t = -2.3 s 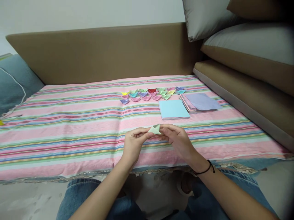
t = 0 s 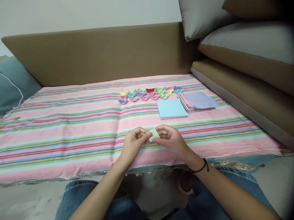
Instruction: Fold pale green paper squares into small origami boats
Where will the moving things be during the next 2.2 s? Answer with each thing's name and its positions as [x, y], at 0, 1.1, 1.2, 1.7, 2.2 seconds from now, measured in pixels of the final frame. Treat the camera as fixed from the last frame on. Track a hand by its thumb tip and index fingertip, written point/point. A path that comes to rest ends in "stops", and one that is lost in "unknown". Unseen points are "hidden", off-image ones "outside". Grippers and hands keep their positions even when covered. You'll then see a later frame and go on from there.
pale green folded paper: [154, 134] [152, 135] [152, 136] [153, 140] [151, 139]
left hand: [153, 134]/[151, 136] [156, 138]/[152, 142] [155, 138]/[152, 140] [154, 136]/[153, 139] [153, 133]/[150, 138]
right hand: [154, 140]/[156, 132] [155, 137]/[156, 136] [155, 138]/[156, 137] [154, 139]/[154, 140] [150, 144]/[153, 147]

